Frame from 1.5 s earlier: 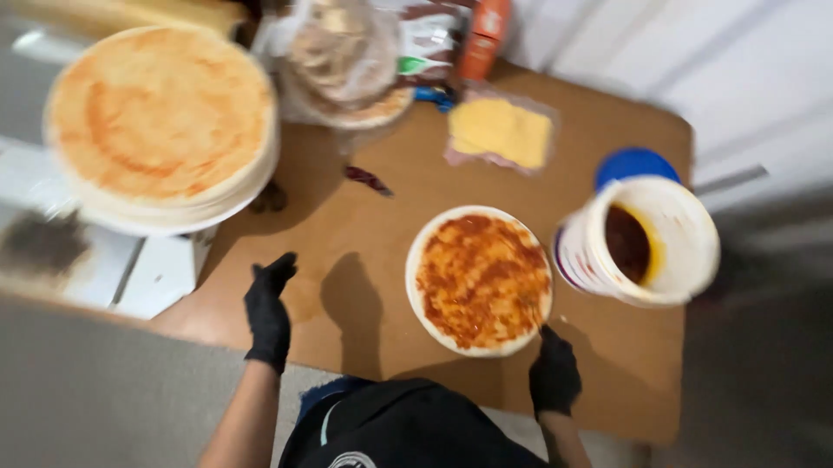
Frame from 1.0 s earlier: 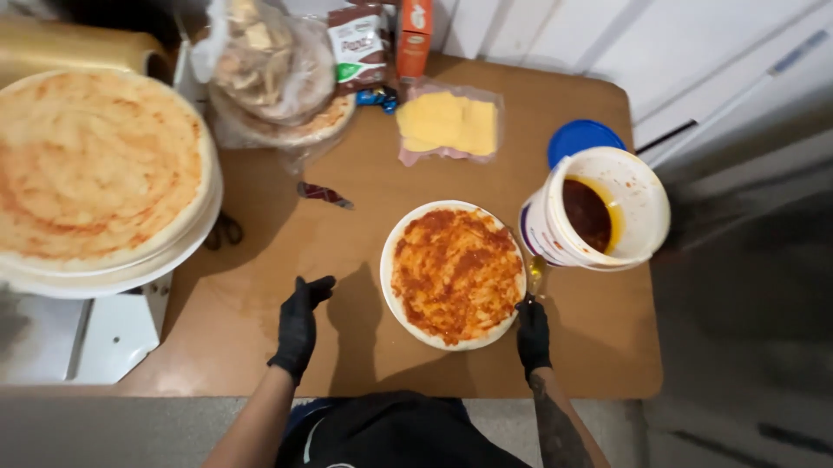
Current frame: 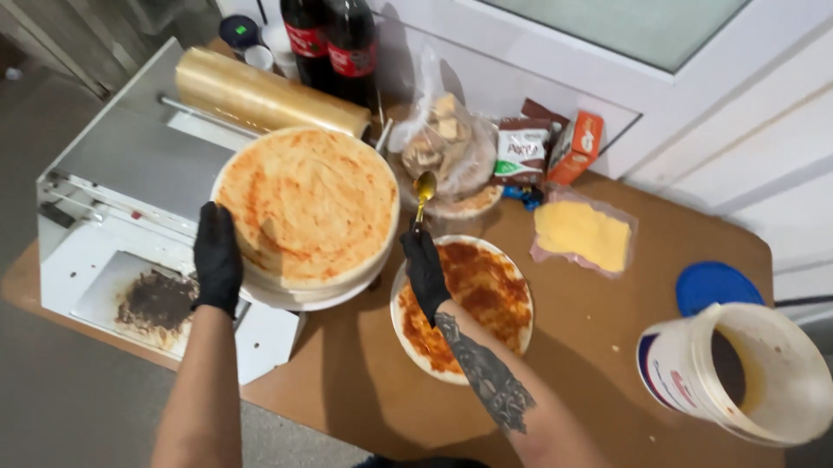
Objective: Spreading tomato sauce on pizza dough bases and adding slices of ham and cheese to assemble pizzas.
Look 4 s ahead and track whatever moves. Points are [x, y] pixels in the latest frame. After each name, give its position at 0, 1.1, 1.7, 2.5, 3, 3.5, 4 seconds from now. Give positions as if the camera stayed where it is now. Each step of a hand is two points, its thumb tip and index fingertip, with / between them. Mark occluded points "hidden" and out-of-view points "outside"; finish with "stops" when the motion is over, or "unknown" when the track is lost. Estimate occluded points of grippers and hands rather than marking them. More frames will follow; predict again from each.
pizza base on white plate: [306, 204] [539, 390] [604, 431] [588, 429] [602, 430] stops
metal spoon with dark handle: [422, 205] [644, 457] [795, 447] [732, 385] [775, 407] [634, 405] [787, 362]
left hand: [224, 211]/[211, 205] [491, 397]/[472, 356] [560, 426]/[541, 402] outside/[520, 406] [549, 465]/[527, 405] stops
right hand: [406, 237]/[401, 237] outside/[632, 465] outside [751, 390]/[743, 385] [812, 425]/[802, 415] [653, 431]/[648, 413] [821, 393]/[802, 375]

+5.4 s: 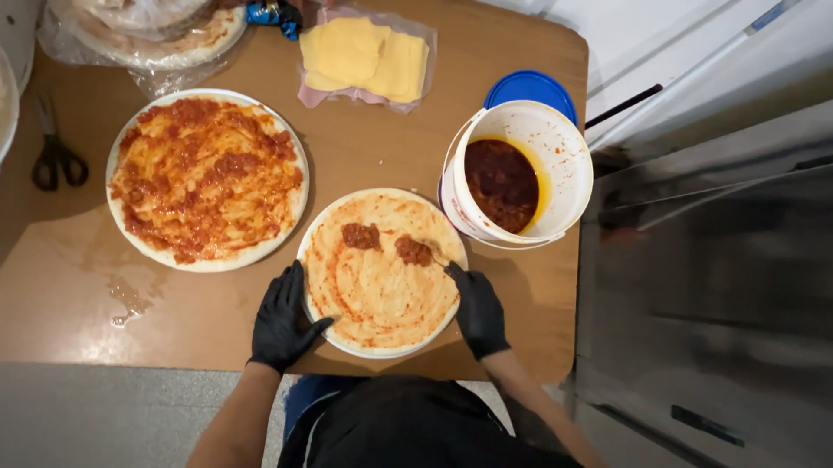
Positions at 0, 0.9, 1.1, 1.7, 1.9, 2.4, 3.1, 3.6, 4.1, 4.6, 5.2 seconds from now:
metal spoon with dark handle: [439, 260] hidden hidden [499, 216] [412, 276] [411, 266] [476, 223] [521, 193] [480, 238] [438, 291] [407, 268]
left hand: [333, 322]/[300, 268] [333, 318]/[301, 266] [334, 318]/[301, 266] [325, 314]/[299, 272] [312, 312]/[300, 272] stops
right hand: [462, 292]/[449, 262] [518, 162]/[508, 167] [501, 191]/[497, 185] [535, 233]/[523, 218] [440, 285]/[422, 269] [454, 295]/[433, 274] [523, 211]/[527, 209] [546, 203]/[538, 188] [509, 250]/[503, 237] [472, 309]/[450, 294] [425, 284]/[425, 276]

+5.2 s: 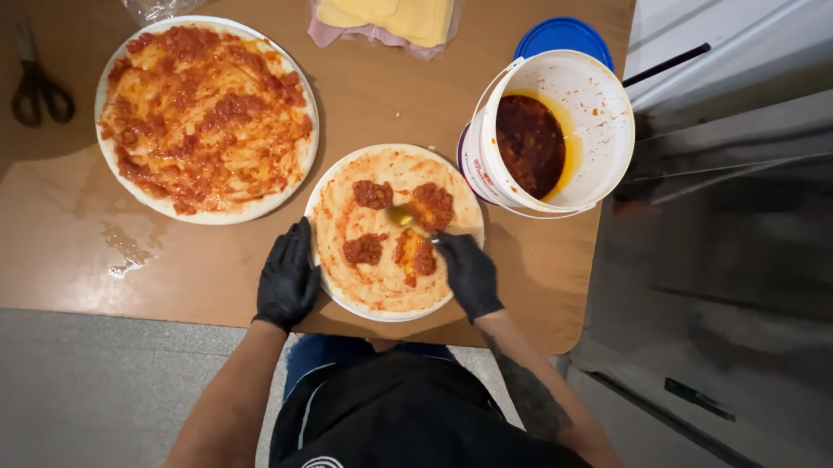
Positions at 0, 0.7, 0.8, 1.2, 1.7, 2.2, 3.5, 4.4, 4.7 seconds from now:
metal spoon with dark handle: [420, 229] [408, 199] [388, 201] [381, 202] [397, 263] [403, 218] [423, 282] [459, 237] [460, 200]
right hand: [439, 247]/[438, 239] [416, 220]/[417, 217] [398, 225]/[400, 225] [391, 215]/[395, 215] [414, 276]/[421, 274] [419, 233]/[420, 233] [440, 298]/[438, 296] [471, 252]/[474, 247] [481, 208]/[478, 207]

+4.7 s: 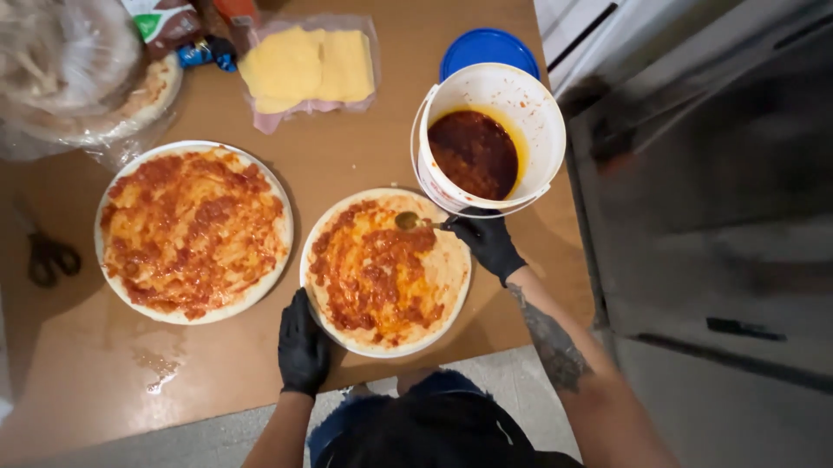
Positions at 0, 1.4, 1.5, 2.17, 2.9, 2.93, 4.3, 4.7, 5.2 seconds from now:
metal spoon with dark handle: [429, 224] [457, 262] [460, 283] [424, 332] [467, 284] [466, 281] [440, 258] [465, 274] [409, 280]
white plastic sauce bucket: [489, 139] [485, 100] stops
right hand: [450, 225]/[448, 225] [466, 273]/[477, 290] [472, 295]/[484, 310] [441, 346]/[447, 347] [476, 301]/[487, 311] [473, 303]/[484, 311] [450, 274]/[465, 285] [484, 302]/[476, 283] [420, 294]/[430, 305]

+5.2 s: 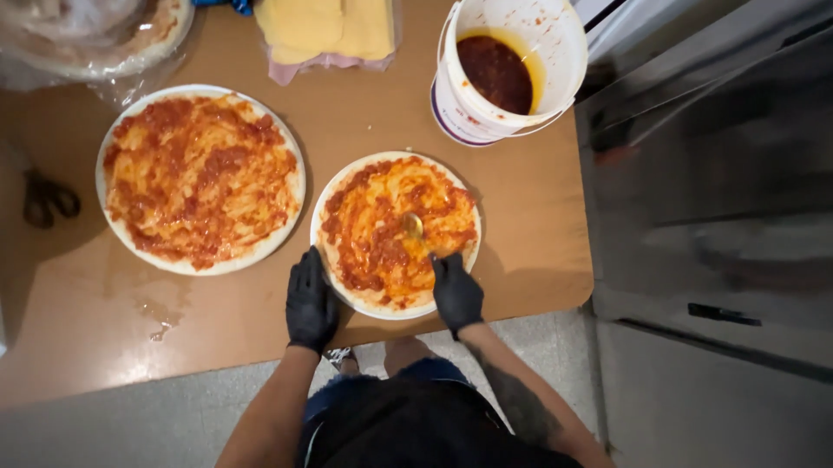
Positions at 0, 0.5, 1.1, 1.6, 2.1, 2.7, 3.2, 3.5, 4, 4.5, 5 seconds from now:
metal spoon with dark handle: [423, 243] [428, 286] [390, 293] [468, 257] [442, 288] [450, 266] [494, 238] [562, 229] [550, 221] [540, 224] [540, 224]
left hand: [332, 292]/[315, 254] [331, 290]/[316, 254] [334, 294]/[317, 254] [333, 294]/[317, 254] [333, 290]/[317, 253] [333, 293]/[318, 255] [325, 288]/[312, 250] [307, 278]/[286, 257] [290, 269]/[268, 250] [155, 258]/[145, 233] [89, 140]/[134, 130]
right hand: [434, 256]/[441, 269] [443, 306]/[452, 310] [405, 305]/[413, 307] [476, 271]/[487, 279] [456, 300]/[464, 303] [463, 281]/[467, 275] [495, 269]/[500, 259] [568, 248]/[554, 249] [557, 239]/[548, 242] unknown

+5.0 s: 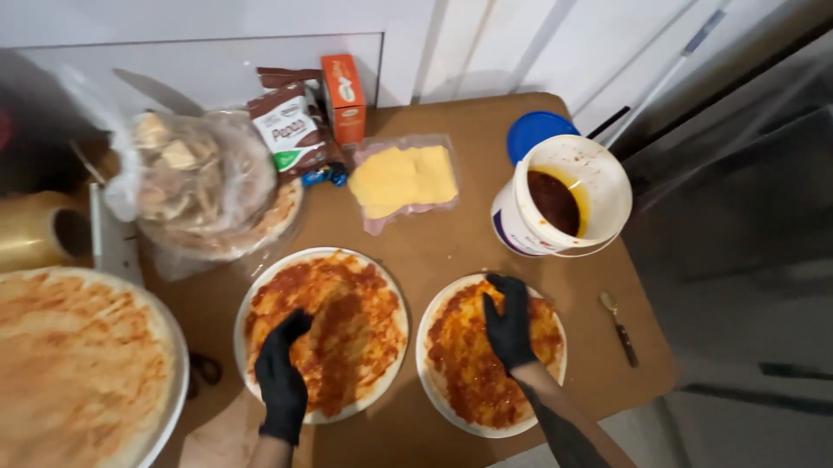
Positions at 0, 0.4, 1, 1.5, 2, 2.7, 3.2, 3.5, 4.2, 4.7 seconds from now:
cheese slices on plastic sheet: [402, 179] [402, 179] [402, 179] [400, 185] [413, 223] outside outside [220, 456] stops
ham slices on plastic sheet: [404, 211] [404, 211] [404, 211] [404, 211] [404, 211] [404, 211] [404, 211] [404, 211] [405, 185] [418, 197]
left hand: [275, 333]/[303, 316] [354, 209]/[361, 210] [356, 201]/[369, 206] [402, 225]/[421, 237] [404, 223]/[419, 214] outside outside unknown
right hand: [485, 295]/[490, 277] [452, 209]/[461, 202] [450, 168]/[456, 174] [423, 162]/[449, 160] [435, 208]/[449, 212] [318, 456]/[313, 442] [245, 467]/[230, 430] [337, 308]/[334, 294] [444, 182]/[468, 181] [444, 201]/[457, 200]

